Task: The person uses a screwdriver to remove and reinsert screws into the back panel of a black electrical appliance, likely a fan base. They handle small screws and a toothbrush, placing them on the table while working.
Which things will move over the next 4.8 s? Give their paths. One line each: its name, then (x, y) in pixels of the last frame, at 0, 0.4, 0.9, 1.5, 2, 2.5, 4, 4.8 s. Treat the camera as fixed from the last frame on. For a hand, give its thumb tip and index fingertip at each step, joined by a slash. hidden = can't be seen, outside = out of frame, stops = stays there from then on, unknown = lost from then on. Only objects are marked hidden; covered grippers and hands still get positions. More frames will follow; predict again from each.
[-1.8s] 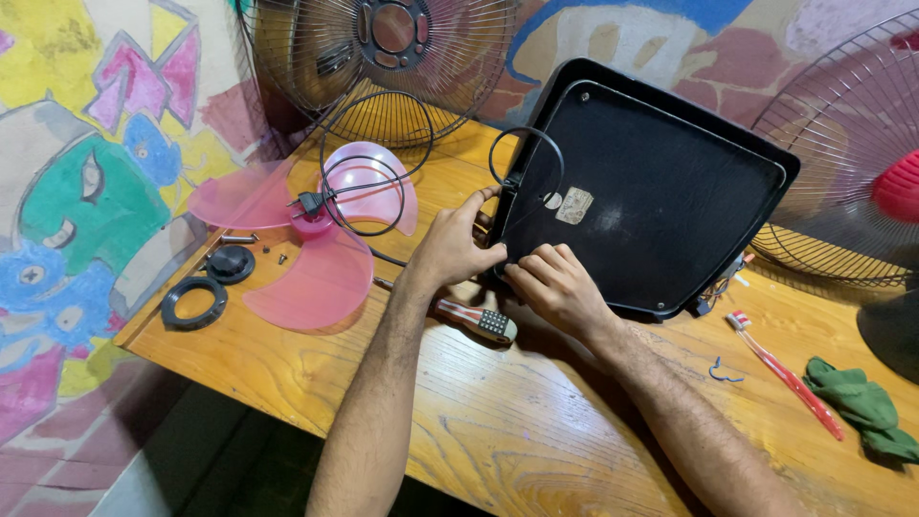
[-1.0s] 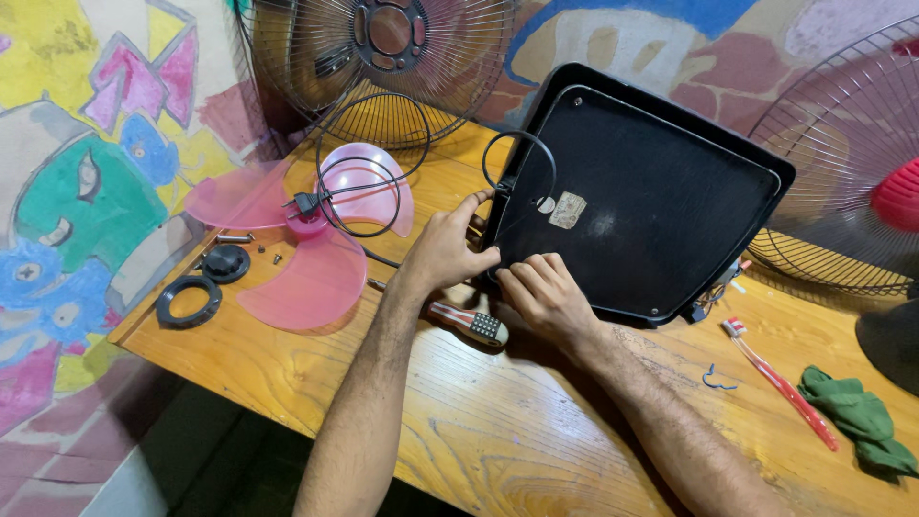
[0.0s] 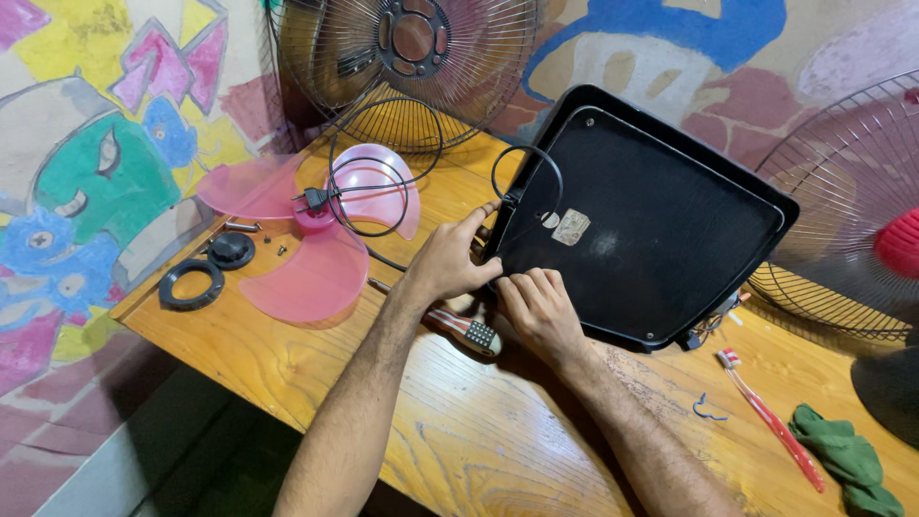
screwdriver with stars-and-stripes handle: (442, 317) (442, 317) (442, 317) (442, 317) (442, 317) (437, 328) (456, 343) (461, 345)
left hand: (498, 261)/(498, 197) (495, 262)/(496, 199) (496, 262)/(494, 198) (498, 259)/(495, 197) (495, 265)/(491, 203) (496, 267)/(491, 208) (462, 367)/(464, 354) (480, 360)/(473, 358)
right hand: (499, 301)/(504, 280) (504, 294)/(504, 276) (501, 293)/(505, 278) (501, 298)/(504, 281) (506, 300)/(505, 280) (469, 326)/(476, 308) (488, 310)/(471, 333) (495, 298)/(475, 300)

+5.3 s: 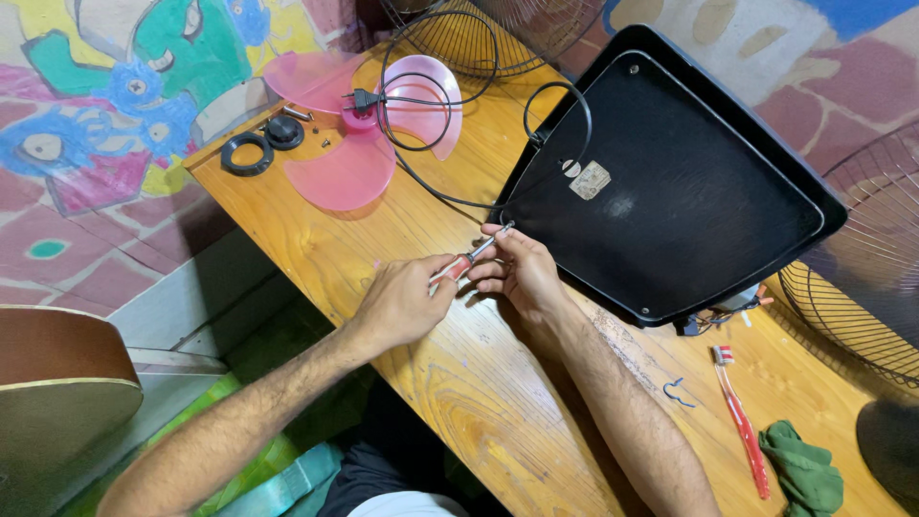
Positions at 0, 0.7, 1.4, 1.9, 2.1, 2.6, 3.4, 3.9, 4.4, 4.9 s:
left hand: (454, 275)/(456, 266) (458, 282)/(459, 273) (461, 290)/(469, 249) (463, 283)/(462, 253) (461, 275)/(462, 249) (449, 264)/(458, 271) (465, 272)/(462, 264) (449, 284)/(469, 251) (454, 271)/(459, 290) (453, 296)/(452, 260)

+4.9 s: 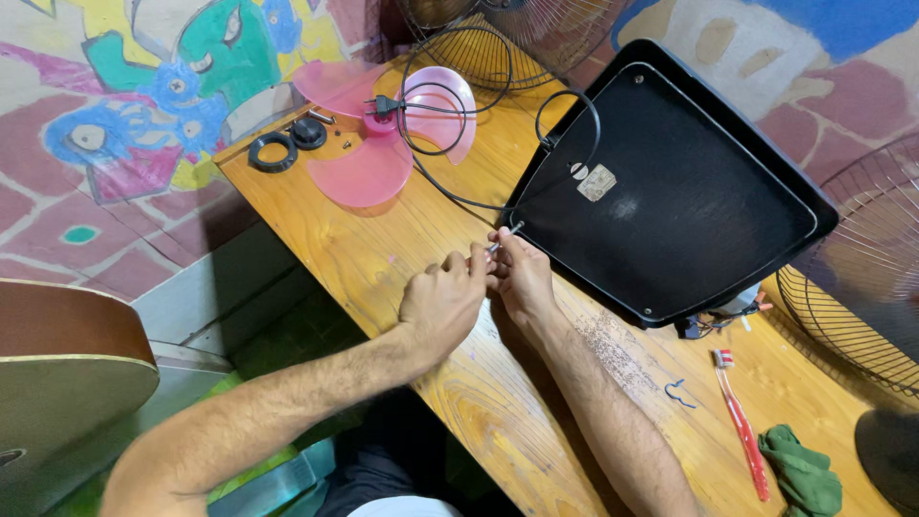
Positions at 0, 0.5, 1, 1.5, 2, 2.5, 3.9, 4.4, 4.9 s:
screwdriver with stars-and-stripes handle: (484, 257) (473, 276) (474, 269) (475, 269) (482, 268) (474, 265) (479, 259) (478, 270) (470, 272)
left hand: (465, 290)/(466, 256) (474, 265)/(486, 277) (475, 281)/(468, 265) (482, 288)/(470, 260) (479, 278)/(475, 275) (464, 289)/(480, 252) (479, 285)/(481, 255) (471, 271)/(467, 266) (478, 295)/(472, 273)
right hand: (506, 230)/(492, 239) (511, 237)/(493, 242) (504, 237)/(489, 242) (507, 239)/(492, 240) (507, 239)/(492, 239) (505, 235)/(491, 238) (491, 234)/(479, 264) (495, 240)/(477, 252) (485, 245)/(476, 259)

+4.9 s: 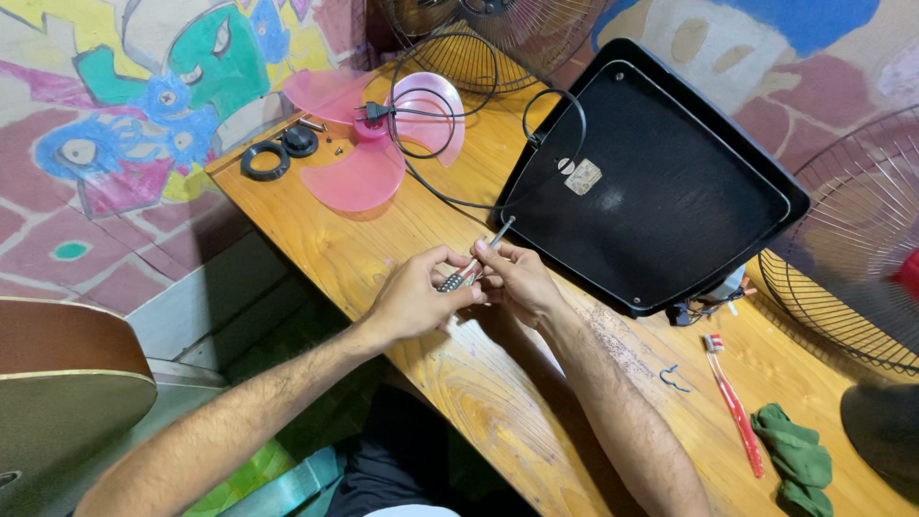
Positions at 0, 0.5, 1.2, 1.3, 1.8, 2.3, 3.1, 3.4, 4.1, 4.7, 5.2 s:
screwdriver with stars-and-stripes handle: (468, 270) (463, 266) (462, 257) (464, 261) (472, 260) (475, 259) (470, 261) (466, 250) (481, 248) (481, 256) (436, 239)
left hand: (477, 293)/(470, 270) (470, 284)/(448, 243) (446, 296)/(461, 261) (450, 295)/(468, 263) (473, 273)/(461, 263) (474, 277)/(467, 259) (472, 258)/(469, 279) (473, 256)/(461, 280) (483, 268)/(464, 273) (482, 272)/(462, 270) (451, 252)/(438, 247)
right hand: (481, 242)/(473, 257) (483, 246)/(469, 250) (487, 247)/(472, 259) (486, 244)/(476, 261) (490, 241)/(480, 257) (493, 241)/(482, 255) (498, 249)/(497, 257) (531, 256)/(528, 243) (535, 247)/(533, 246) (534, 246)/(534, 244) (493, 241)/(495, 235)

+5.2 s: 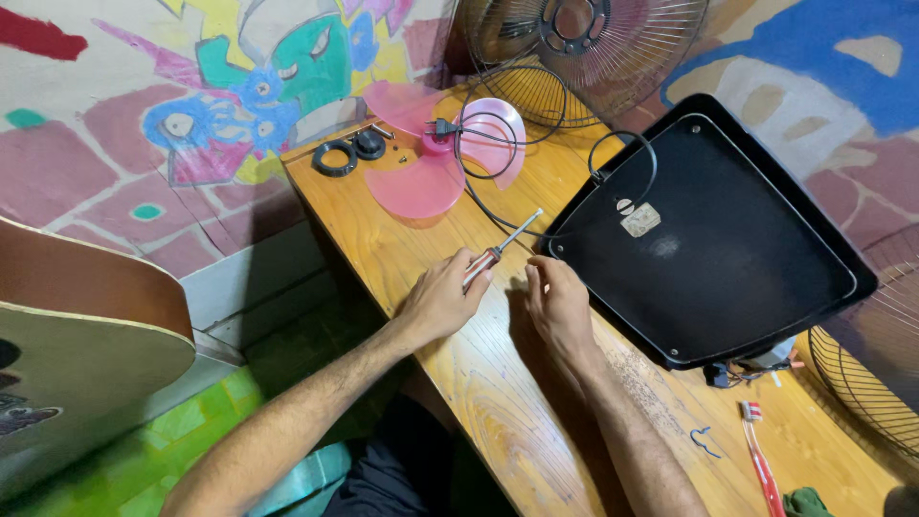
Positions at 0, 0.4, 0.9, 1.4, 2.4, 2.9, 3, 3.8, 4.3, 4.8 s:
screwdriver with stars-and-stripes handle: (487, 260) (473, 235) (478, 221) (475, 230) (465, 228) stops
small metal screw: (395, 148) (395, 148) (395, 148) (395, 148) (395, 148) (395, 148) (395, 148) hidden hidden (430, 148)
left hand: (488, 274)/(475, 267) (471, 260)/(469, 237) (433, 213)/(428, 205) (408, 194)/(402, 195) (355, 143)/(348, 138) (346, 160)/(354, 139) (347, 158)/(352, 139) (328, 145)/(328, 129) (330, 143)/(331, 127) (337, 142)/(337, 131)
right hand: (530, 269)/(533, 263) (480, 244)/(474, 239) (491, 220)/(479, 223) (475, 231)/(490, 231) (468, 202)/(488, 200) (408, 160)/(403, 143) (409, 158)/(405, 142) (407, 147)/(404, 144) (397, 134)/(399, 134) (429, 148)/(432, 146)

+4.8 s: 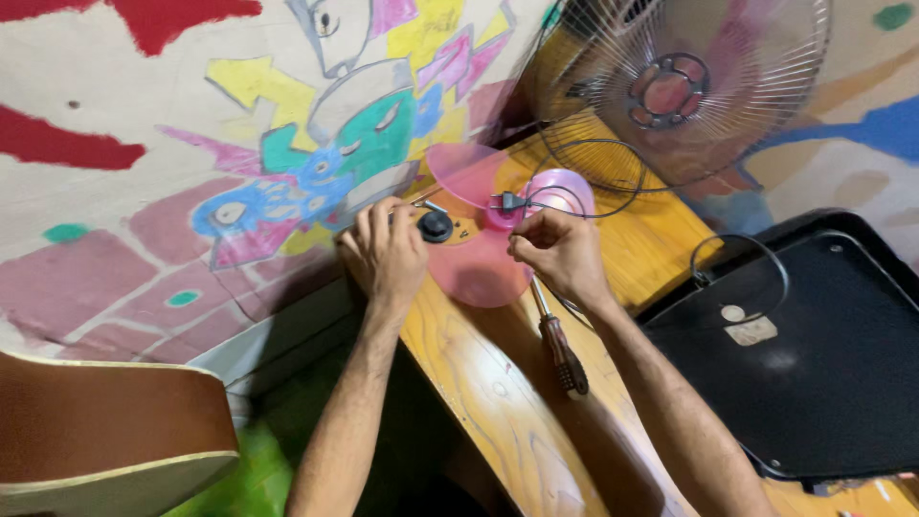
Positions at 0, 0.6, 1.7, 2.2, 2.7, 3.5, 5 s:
small metal screw: (514, 238) (701, 282) (746, 337) (721, 314) (717, 307) stops
left hand: (410, 223)/(410, 212) (502, 237)/(503, 228) (699, 310)/(710, 235) (693, 304)/(691, 235) stops
right hand: (515, 239)/(516, 236) (703, 288)/(709, 272) (735, 343)/(749, 333) (719, 315)/(730, 310) (719, 313)/(728, 303) (709, 310)/(729, 307) (708, 308)/(726, 309)

